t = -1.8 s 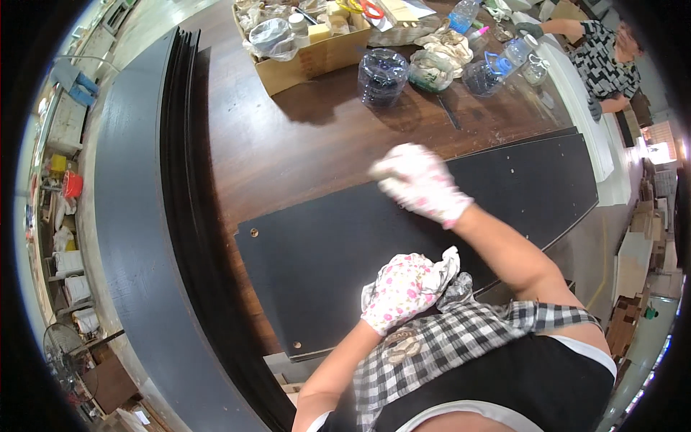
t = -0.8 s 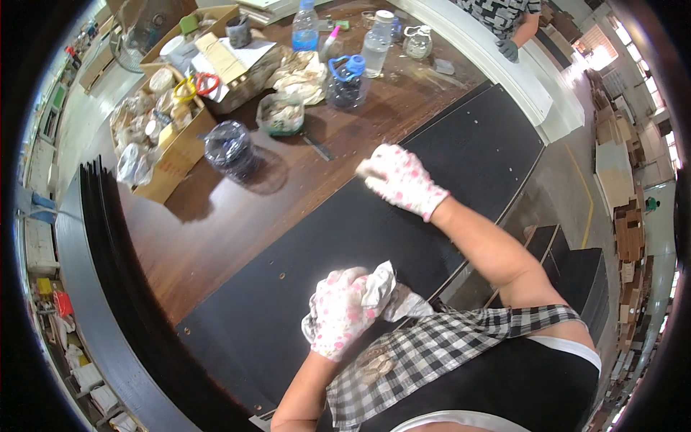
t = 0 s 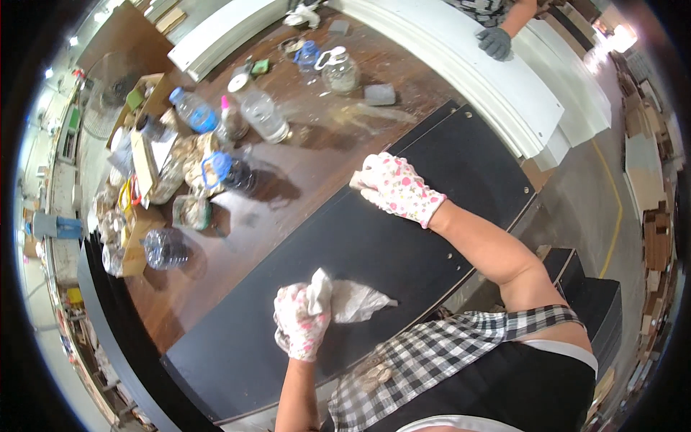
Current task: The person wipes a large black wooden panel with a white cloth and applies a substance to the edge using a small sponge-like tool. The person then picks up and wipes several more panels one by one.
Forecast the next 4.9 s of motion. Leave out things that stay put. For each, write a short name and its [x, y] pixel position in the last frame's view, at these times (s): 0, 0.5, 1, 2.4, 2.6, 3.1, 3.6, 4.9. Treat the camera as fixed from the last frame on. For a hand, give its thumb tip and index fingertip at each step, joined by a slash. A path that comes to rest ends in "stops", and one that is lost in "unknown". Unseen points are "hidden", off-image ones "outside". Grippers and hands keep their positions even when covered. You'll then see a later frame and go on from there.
white cloth: [337, 298] [331, 307] [329, 307] [339, 304] [314, 327] [273, 354] [264, 361] [285, 341]
small sanding sponge: [358, 180] [436, 117] [408, 141] [285, 240] [298, 227] [213, 300] [162, 348] [237, 278]
left hand: [319, 295]/[315, 293] [314, 301]/[309, 304] [312, 301]/[307, 304] [326, 306]/[321, 299] [305, 329]/[300, 321] [267, 355]/[259, 347] [266, 351]/[263, 341] [274, 339]/[268, 334]
right hand: [373, 181]/[369, 175] [444, 122]/[443, 121] [414, 147]/[417, 144] [299, 244]/[295, 236] [307, 233]/[305, 225] [219, 310]/[213, 303] [169, 350]/[167, 347] [251, 283]/[246, 275]

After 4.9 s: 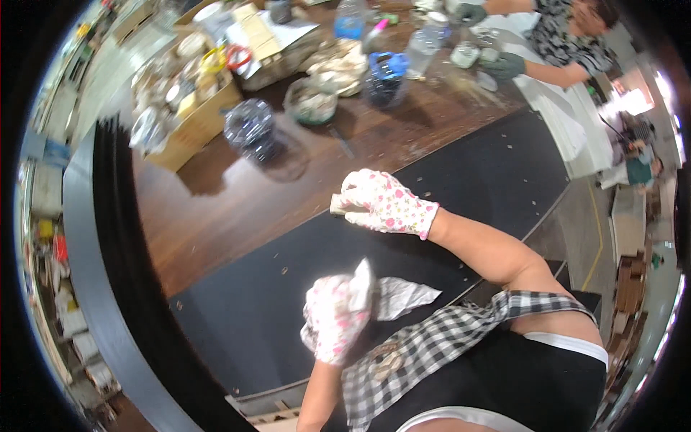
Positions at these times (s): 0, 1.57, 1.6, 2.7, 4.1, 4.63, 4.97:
white cloth: [380, 294] [481, 164] [479, 163] [480, 134] [431, 182] [305, 262] [309, 258]
small sanding sponge: [339, 204] [576, 171] [579, 176] [566, 190] [548, 232] [553, 208] [539, 234]
left hand: [364, 292]/[356, 285] [477, 153]/[471, 150] [477, 154]/[470, 152] [479, 123]/[473, 116] [420, 173]/[413, 174] [315, 231]/[306, 215] [314, 261]/[298, 250]
right hand: [361, 212]/[355, 202] [578, 177]/[577, 170] [580, 182]/[580, 175] [566, 197]/[571, 189] [549, 238]/[550, 229] [552, 216]/[551, 214] [536, 246]/[538, 239]

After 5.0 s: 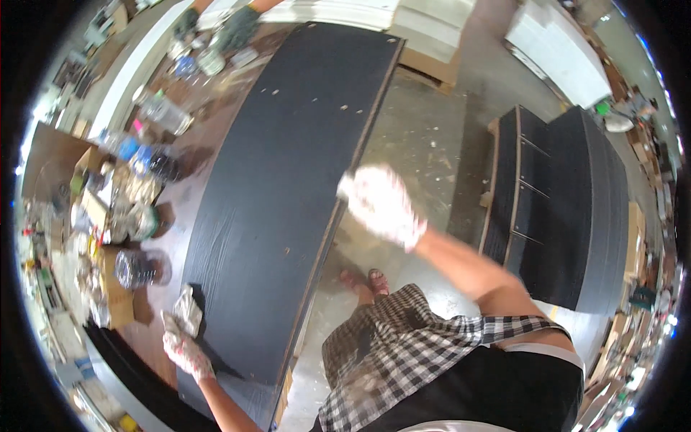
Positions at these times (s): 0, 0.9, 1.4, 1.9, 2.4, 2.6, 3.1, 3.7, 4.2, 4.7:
white cloth: [184, 314] [186, 300] [382, 350] [340, 363] [368, 347] [390, 328] [374, 317] [356, 311] [357, 307] [361, 305]
small sanding sponge: [347, 186] [286, 365] [272, 383] [270, 396] [292, 324] [299, 289] [344, 163] [392, 109] [450, 65] [420, 99]
left hand: [183, 316]/[178, 313] [177, 314]/[167, 305] [385, 371]/[360, 339] [357, 383]/[323, 351] [372, 364]/[358, 337] [383, 347]/[372, 318] [361, 328]/[353, 312] [337, 310]/[335, 308] [341, 303]/[340, 299] [346, 310]/[340, 305]
right hand: [349, 202]/[349, 192] [299, 368]/[287, 364] [278, 384]/[266, 388] [285, 393]/[273, 399] [311, 338]/[293, 338] [308, 305]/[290, 302] [346, 178]/[340, 169] [390, 118]/[390, 106] [457, 75]/[452, 61] [433, 106]/[420, 99]

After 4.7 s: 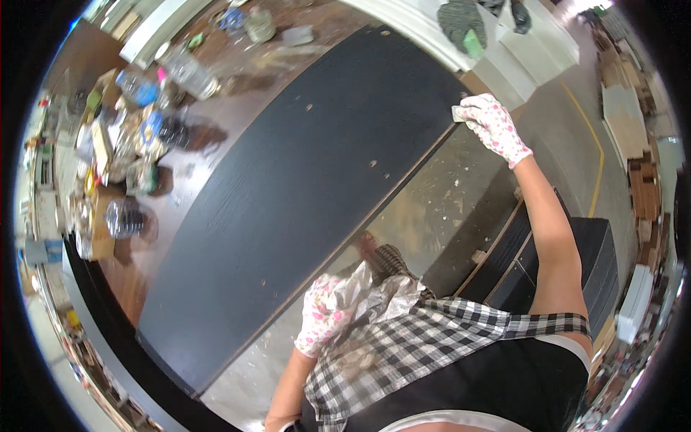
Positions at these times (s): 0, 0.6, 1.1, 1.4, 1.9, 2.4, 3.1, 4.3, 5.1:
white cloth: [374, 294] [348, 301] [352, 290] [341, 289] [316, 299] [351, 290] [344, 285] [305, 191] [220, 292]
small sanding sponge: [460, 113] [352, 227] [234, 336] [262, 303] [350, 224] [245, 322] [265, 311] [464, 163] [406, 137]
left hand: [356, 297]/[352, 290] [346, 307]/[345, 295] [348, 305]/[341, 299] [343, 304]/[331, 295] [306, 309]/[300, 299] [354, 306]/[338, 293] [342, 301]/[333, 293] [320, 220]/[295, 199] [226, 301]/[218, 297]
right hand: [469, 122]/[461, 114] [366, 230]/[355, 230] [248, 329]/[240, 334] [275, 302]/[267, 307] [365, 227]/[349, 223] [255, 322]/[243, 322] [280, 310]/[267, 309] [468, 171]/[470, 158] [420, 135]/[411, 120]

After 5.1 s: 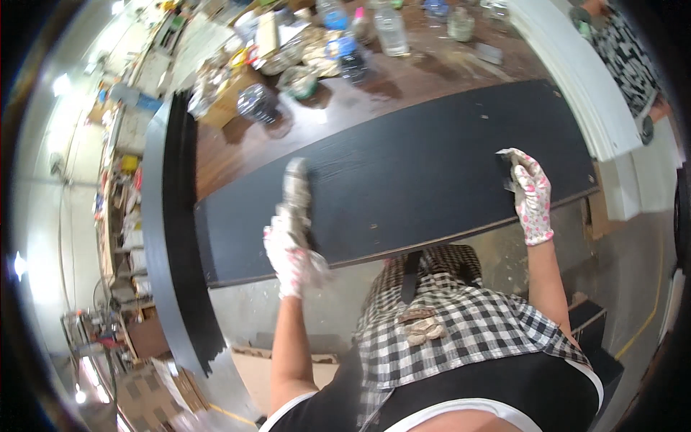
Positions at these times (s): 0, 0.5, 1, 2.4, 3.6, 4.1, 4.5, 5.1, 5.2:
white cloth: [296, 216] [396, 166] [528, 188] [429, 168] [377, 168] [369, 157] [343, 20] [325, 30] [314, 38]
small sanding sponge: [506, 167] [519, 181] [546, 241] [543, 202] [483, 195] [474, 186] [488, 184] [497, 184] [503, 181]
clear plastic bottle with white cap: [390, 28] [390, 28] [390, 28] [390, 28] [390, 28] [390, 28] [361, 28] [364, 50] [373, 40]
left hand: [296, 226]/[291, 220] [381, 183]/[383, 160] [508, 200]/[521, 177] [427, 197]/[434, 139] [381, 189]/[384, 161] [372, 181]/[375, 158] [348, 24]/[347, 12] [333, 32]/[333, 26] [325, 30]/[324, 27]
right hand: [518, 169]/[515, 154] [527, 183]/[528, 166] [552, 244]/[555, 232] [550, 207]/[553, 195] [490, 197]/[492, 183] [481, 186]/[479, 175] [495, 185]/[496, 174] [504, 186]/[504, 176] [509, 183]/[509, 172]

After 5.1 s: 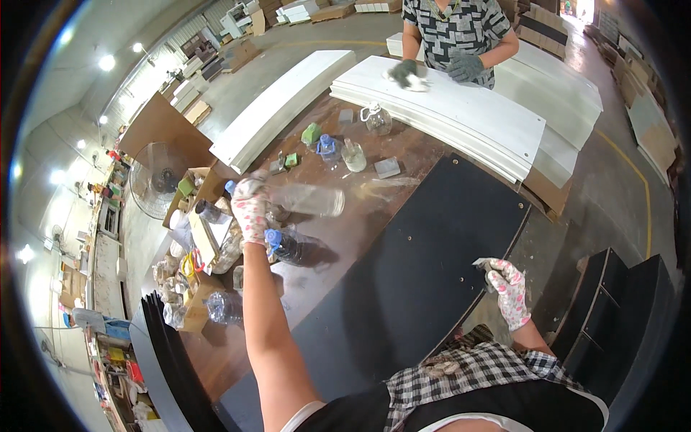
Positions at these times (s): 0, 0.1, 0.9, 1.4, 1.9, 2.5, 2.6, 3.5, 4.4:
white cloth: [257, 188] [250, 200] [285, 185] [446, 222] [474, 231] [478, 187] [465, 173] [289, 343] [296, 392]
small sanding sponge: [484, 273] [488, 270] [505, 270] [492, 232] [532, 233] [552, 255] [551, 254] [511, 227] [447, 276]
clear plastic bottle with white cap: [306, 199] [308, 181] [317, 218] stops
left hand: [265, 186]/[262, 179] [256, 188]/[254, 183] [304, 203]/[298, 190] [453, 242]/[449, 218] [466, 244]/[468, 224] [485, 204]/[488, 190] [475, 191]/[476, 178] [302, 345]/[295, 334] [299, 401]/[289, 390]
right hand: [491, 272]/[486, 263] [494, 269]/[490, 258] [512, 268]/[507, 258] [499, 233]/[497, 222] [543, 234]/[541, 224] [559, 261]/[558, 252] [559, 260]/[558, 251] [517, 231]/[512, 222] [457, 271]/[448, 260]

